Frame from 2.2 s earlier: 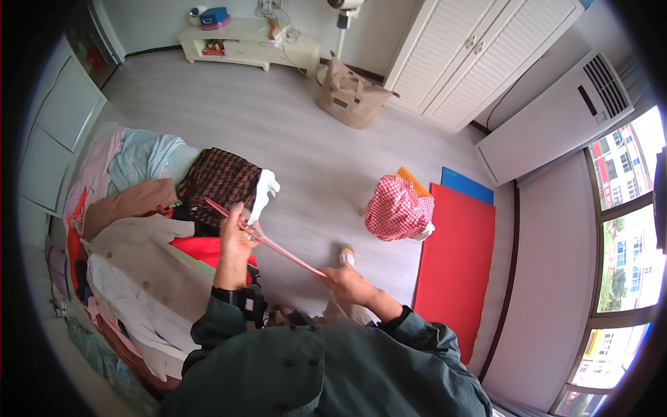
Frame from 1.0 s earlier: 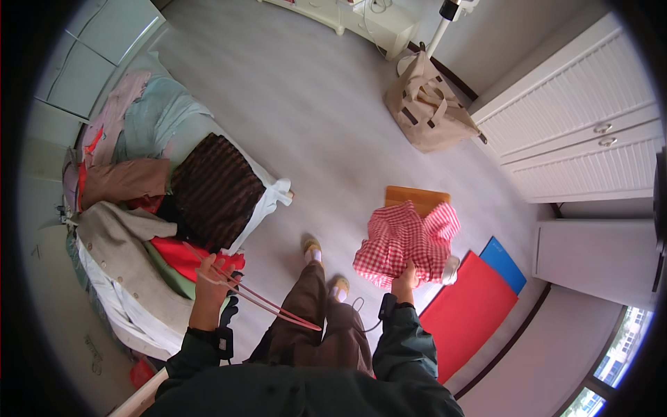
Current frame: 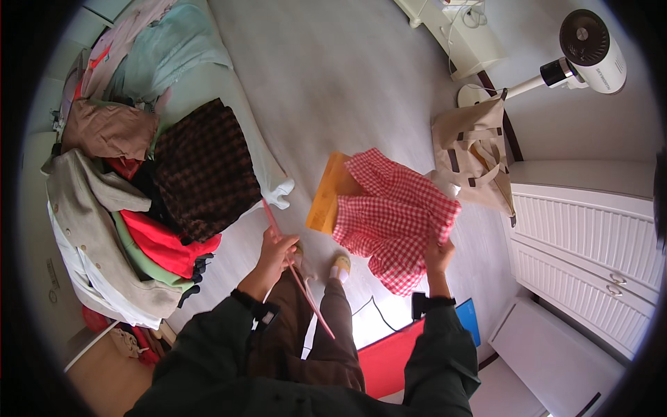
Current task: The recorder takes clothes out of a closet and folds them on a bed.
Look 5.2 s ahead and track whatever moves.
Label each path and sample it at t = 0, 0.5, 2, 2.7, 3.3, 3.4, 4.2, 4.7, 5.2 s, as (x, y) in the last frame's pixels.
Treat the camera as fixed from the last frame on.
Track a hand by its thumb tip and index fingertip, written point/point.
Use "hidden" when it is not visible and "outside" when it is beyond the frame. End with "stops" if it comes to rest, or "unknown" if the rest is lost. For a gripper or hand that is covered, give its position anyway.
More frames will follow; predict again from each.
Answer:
pink clothes hanger: (296, 274) (354, 211) hidden hidden hidden hidden hidden hidden hidden
red and white gingham garment: (396, 217) (472, 307) (119, 120) (86, 140) stops
beige buttoned coat: (96, 240) (96, 240) (96, 240) (96, 249) (86, 228) (69, 233) (108, 239) (57, 328) (33, 240)
left hand: (295, 237)/(282, 227) (360, 200)/(333, 181) (133, 339)/(138, 333) (81, 284)/(83, 282) (67, 229)/(68, 227) (57, 241)/(56, 242) (70, 241)/(68, 236) unknown
right hand: (435, 235)/(436, 233) (500, 379)/(500, 369) (186, 121)/(181, 110) (77, 175)/(84, 153) (84, 202)/(89, 190) (83, 180)/(92, 160) (108, 138)/(108, 137) unknown

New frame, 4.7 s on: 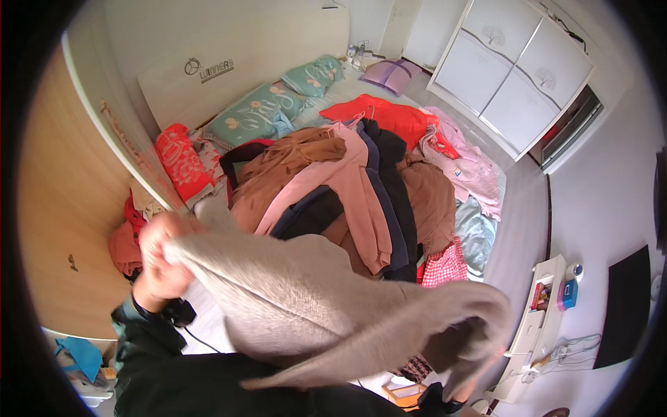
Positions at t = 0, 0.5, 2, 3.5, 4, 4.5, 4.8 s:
beige buttoned coat: (323, 302) (382, 194) (376, 232) (381, 218) (379, 211) (377, 209) (377, 198)
left hand: (200, 261)/(195, 230) (326, 10)/outside (363, 314)/(360, 311) (376, 199)/(372, 199) (393, 224)/(396, 206) (389, 242)/(390, 222) (388, 235)/(389, 220)
right hand: (479, 318)/(475, 315) (528, 128)/(527, 126) (412, 311)/(419, 298) (359, 315)/(360, 314) (445, 241)/(438, 242) (458, 228)/(458, 233) (425, 191)/(428, 193)

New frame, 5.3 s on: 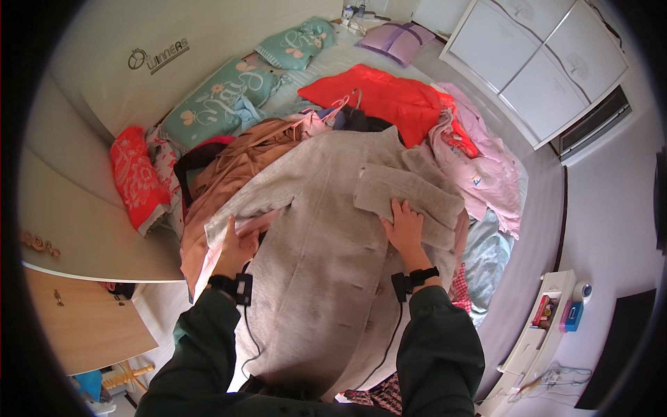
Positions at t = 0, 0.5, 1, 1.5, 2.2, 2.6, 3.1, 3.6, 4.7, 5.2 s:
beige buttoned coat: (339, 245) (336, 245) (362, 251) (379, 264) (324, 255) (318, 252) (345, 251) (367, 260) (336, 315) (342, 300)
left hand: (236, 216)/(251, 222) (225, 217)/(233, 218) (364, 178)/(364, 179) (438, 194)/(439, 180) (226, 214)/(245, 223) (224, 206)/(239, 215) (376, 206)/(374, 189) (346, 167)/(326, 130) (249, 241)/(250, 227) (292, 252)/(292, 223)
right hand: (387, 218)/(396, 201) (375, 208)/(382, 201) (433, 247)/(446, 232) (431, 253)/(431, 250) (363, 223)/(379, 200) (365, 213)/(379, 197) (420, 220)/(420, 212) (452, 222)/(459, 214) (444, 299)/(443, 294) (432, 277)/(438, 272)

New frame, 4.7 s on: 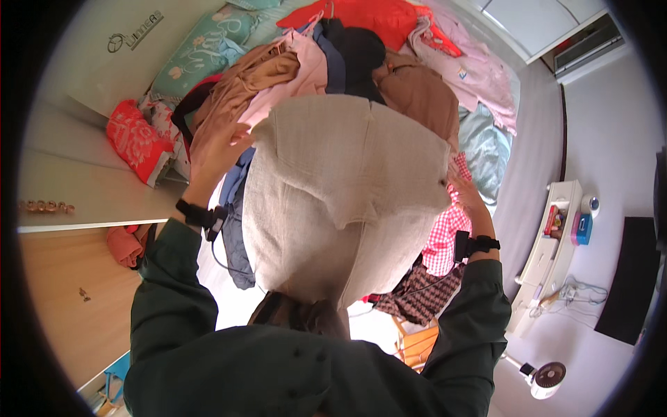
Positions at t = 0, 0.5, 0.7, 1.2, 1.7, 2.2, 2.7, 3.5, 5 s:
beige buttoned coat: (344, 198) (349, 187) (349, 193) (352, 138) (363, 184) (357, 201) (368, 207) (237, 315) (80, 252)
left hand: (251, 139)/(250, 129) (291, 137)/(288, 119) (286, 138)/(283, 113) (281, 55)/(285, 32) (246, 237)/(245, 232) (253, 225)/(240, 206) (264, 224)/(247, 208) (175, 297)/(161, 268) (84, 278)/(84, 278)
right hand: (449, 176)/(448, 176) (434, 159)/(440, 159) (431, 160)/(431, 169) (489, 105)/(485, 99) (456, 230)/(462, 219) (445, 241)/(449, 236) (451, 237)/(448, 229) (435, 269)/(436, 242) (97, 209)/(101, 210)

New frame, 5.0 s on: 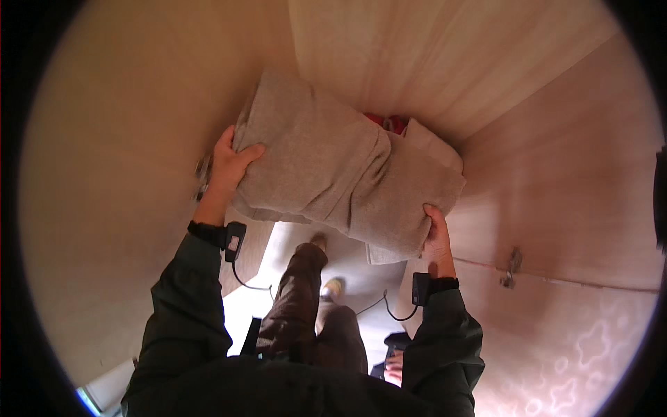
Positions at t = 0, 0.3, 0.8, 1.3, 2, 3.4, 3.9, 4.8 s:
beige buttoned coat: (344, 167) (340, 120) (350, 124) (356, 135) (454, 381) stops
pink long-sleeved top: (499, 396) (499, 396) (499, 396) (499, 396) (499, 396) (499, 396) (499, 396) (509, 380)
navy blue garment: (500, 415) (500, 415) (500, 415) (500, 415) (500, 415) (500, 415) (500, 415) (491, 403)
black padded jacket: (502, 415) (502, 415) (502, 415) (502, 415) (502, 415) (502, 415) (502, 415) (490, 402)
left hand: (260, 149)/(251, 130) (269, 129)/(255, 115) (312, 145)/(309, 119) (303, 151)/(291, 132) (350, 233)/(356, 215) outside outside (490, 387)/(490, 385)
right hand: (427, 209)/(416, 201) (407, 160)/(400, 162) (368, 151)/(377, 140) (384, 156)/(393, 149) (402, 312)/(407, 303) outside outside outside

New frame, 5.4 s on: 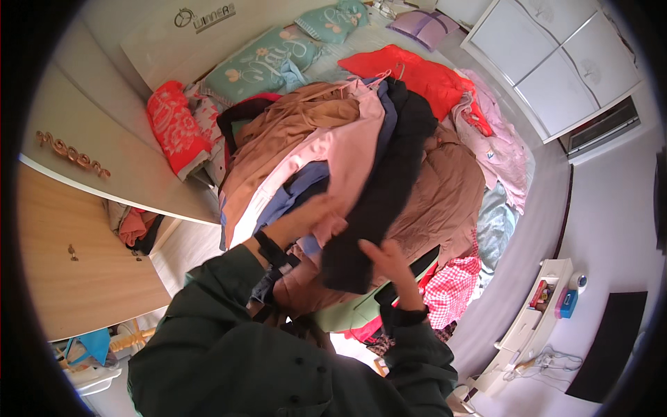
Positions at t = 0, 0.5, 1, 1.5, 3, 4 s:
pink long-sleeved top: (339, 151) (283, 156) (312, 108) (312, 108) (312, 108) hidden
navy blue garment: (302, 186) (296, 168) (292, 175) (292, 175) (292, 175) hidden
black padded jacket: (391, 172) (329, 125) (345, 131) stops
brown puffer jacket: (427, 208) (373, 206) (390, 218) (393, 256) (379, 280) (370, 273)
clear plastic hanger: hidden hidden hidden hidden (401, 287) (358, 283)
left hand: (340, 202)/(341, 206) (241, 102)/(235, 98) (330, 207)/(330, 187) (378, 213)/(384, 182) (364, 222)/(371, 216) (364, 155)/(375, 144)
right hand: (366, 244)/(368, 253) (397, 243)/(406, 244) (428, 252)/(430, 242) (392, 348)/(398, 346) (448, 310)/(451, 300) (349, 301)/(353, 302)

